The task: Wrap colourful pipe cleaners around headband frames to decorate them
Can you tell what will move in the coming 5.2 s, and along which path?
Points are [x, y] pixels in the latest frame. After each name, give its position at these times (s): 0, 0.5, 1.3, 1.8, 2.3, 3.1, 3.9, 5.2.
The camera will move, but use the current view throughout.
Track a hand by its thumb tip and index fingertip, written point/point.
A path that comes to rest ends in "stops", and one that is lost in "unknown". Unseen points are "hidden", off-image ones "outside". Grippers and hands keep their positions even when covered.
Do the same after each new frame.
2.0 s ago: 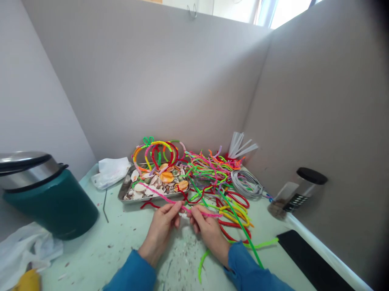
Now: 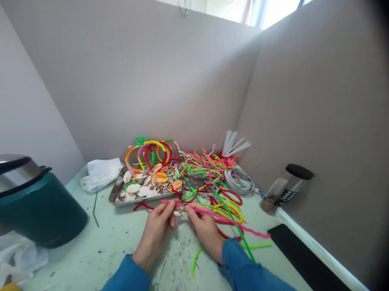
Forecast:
pink pipe cleaner: [213, 215] [215, 217] [203, 235] [203, 237] [216, 217] [215, 214] [184, 206] [178, 206]
left hand: [175, 201]/[180, 202] [172, 201]/[174, 208] [169, 200]/[171, 198] [166, 201]/[168, 198] [166, 200]/[168, 198] [169, 202]/[170, 195] [160, 198]/[161, 199] [152, 194]/[140, 184]
right hand: [187, 207]/[183, 212] [187, 207]/[185, 215] [184, 217]/[176, 211] [182, 220]/[173, 216] [188, 207]/[186, 220] [190, 202]/[183, 205] [201, 195]/[192, 201] [205, 186]/[200, 188]

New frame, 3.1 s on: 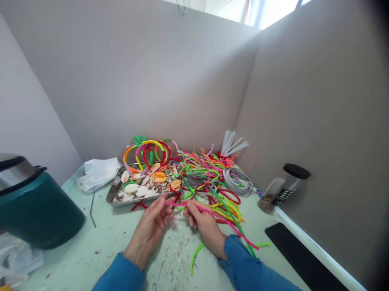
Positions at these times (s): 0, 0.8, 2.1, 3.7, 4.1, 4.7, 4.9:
pink pipe cleaner: [213, 213] [182, 206] [176, 206] [11, 279] [161, 197] [155, 245] [157, 246]
left hand: [167, 202]/[168, 195] [158, 198]/[159, 199] [150, 194]/[138, 184] [223, 285]/outside [193, 233]/[199, 229] [152, 200]/[153, 198] [152, 201]/[151, 207]
right hand: [188, 202]/[181, 204] [199, 195]/[190, 201] [204, 185]/[198, 188] [149, 194]/[133, 202] [187, 192]/[175, 189] outside [175, 268]/[161, 250]

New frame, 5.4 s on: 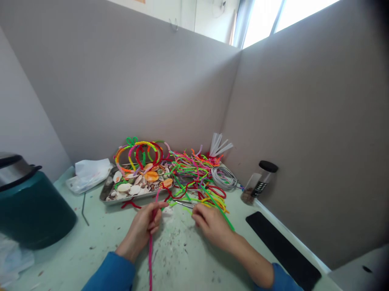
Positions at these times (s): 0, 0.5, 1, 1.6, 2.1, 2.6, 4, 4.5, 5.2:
pink pipe cleaner: [151, 247] [148, 242] [147, 248] [149, 247] [148, 246] [146, 253] [146, 256] [147, 254] [152, 241]
lime green pipe cleaner: [204, 207] [189, 172] [191, 186] stops
grey headband frame: hidden hidden hidden hidden hidden hidden hidden [222, 174] [210, 175]
left hand: [162, 203]/[166, 205] [168, 207]/[170, 213] [173, 208]/[171, 218] [176, 209]/[173, 219] [176, 209]/[171, 215] [177, 208]/[172, 215] [177, 212]/[172, 220] [175, 208]/[170, 218] [171, 202]/[167, 216]
right hand: [194, 217]/[193, 222] [175, 186]/[173, 177] [175, 208]/[172, 208] [175, 207]/[174, 210] [172, 209]/[175, 210] [174, 208]/[177, 212] [225, 183]/[222, 183] [232, 176]/[228, 176] [221, 183]/[216, 181]

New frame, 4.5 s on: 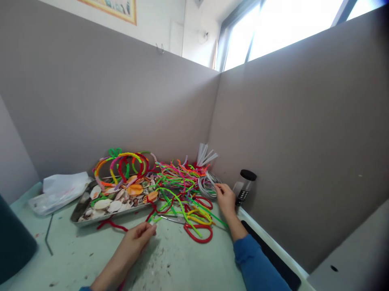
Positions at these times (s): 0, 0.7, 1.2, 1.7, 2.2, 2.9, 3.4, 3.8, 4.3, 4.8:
pink pipe cleaner: [123, 283] [130, 266] [128, 267] [130, 265] [128, 265] [127, 263] [125, 269] [125, 276] [123, 270] [121, 273]
grey headband frame: [208, 184] [195, 186] [197, 189] [207, 186] [168, 202] [158, 262] [158, 262] [158, 262] [158, 262] [157, 270]
grey headband frame: hidden hidden hidden hidden hidden hidden hidden [206, 187] [162, 231] [154, 232]
left hand: [158, 224]/[153, 236] [154, 218]/[150, 235] [151, 219]/[152, 227] [153, 220]/[153, 230] [144, 215]/[151, 218] [153, 222]/[151, 226] [156, 228]/[156, 226] [158, 229]/[157, 226] [144, 216]/[150, 217] [141, 217]/[144, 214]
right hand: [217, 186]/[214, 186] [206, 194]/[201, 192] [204, 193]/[200, 193] [212, 189]/[209, 190] [191, 231]/[183, 234] [171, 242]/[172, 224] [207, 191]/[208, 193] [211, 190]/[209, 192] [177, 247]/[175, 252] [181, 245]/[182, 246]

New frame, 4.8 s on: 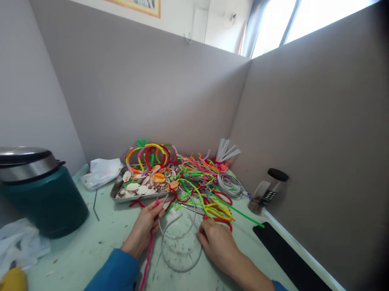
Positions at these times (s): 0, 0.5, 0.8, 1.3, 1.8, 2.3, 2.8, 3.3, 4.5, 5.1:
pink pipe cleaner: [151, 245] [154, 237] [154, 239] [155, 243] [157, 245] [154, 246] [155, 245] [158, 247] [156, 249] [154, 258]
grey headband frame: [182, 249] [220, 183] [223, 185] hidden hidden hidden hidden hidden hidden hidden
grey headband frame: [177, 217] [171, 217] [179, 222] [182, 230] [185, 229] [185, 225] [184, 221] [178, 227] [190, 235] [191, 236]
left hand: [166, 201]/[168, 199] [165, 201]/[166, 200] [169, 203]/[171, 200] [175, 205]/[178, 209] [177, 207]/[178, 212] [176, 203]/[176, 206] [170, 199]/[172, 200] [174, 202]/[174, 210] [179, 206]/[179, 217] [182, 211]/[183, 221]
right hand: [202, 233]/[203, 234] [240, 184]/[237, 187] [218, 182]/[217, 188] [191, 202]/[186, 201] [193, 202]/[190, 208] [197, 197]/[192, 203] [175, 217]/[176, 224] [169, 235]/[175, 243] [184, 207]/[182, 200] [190, 200]/[189, 203]

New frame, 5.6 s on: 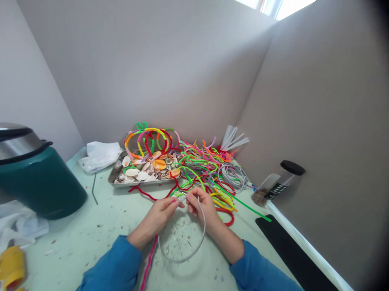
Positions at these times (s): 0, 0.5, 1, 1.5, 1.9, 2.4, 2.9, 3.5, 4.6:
pink pipe cleaner: [153, 246] [153, 245] [156, 244] [156, 244] [157, 244] [156, 245] [150, 244] [152, 258] [154, 237]
grey headband frame: [182, 231] [179, 230] [181, 231] [181, 233] [183, 234] [177, 242] [177, 226] [184, 216] [173, 206]
left hand: [182, 200]/[185, 208] [181, 199]/[182, 207] [183, 200]/[186, 210] [181, 201]/[183, 210] [182, 201]/[185, 210] [184, 204]/[182, 215] [169, 192]/[170, 201] [176, 204]/[180, 200] [148, 185]/[155, 180]
right hand: [188, 193]/[189, 199] [186, 194]/[185, 198] [186, 194]/[186, 198] [183, 198]/[186, 198] [188, 194]/[189, 199] [183, 201]/[184, 206] [189, 192]/[184, 202] [191, 197]/[184, 195] [191, 192]/[189, 202]

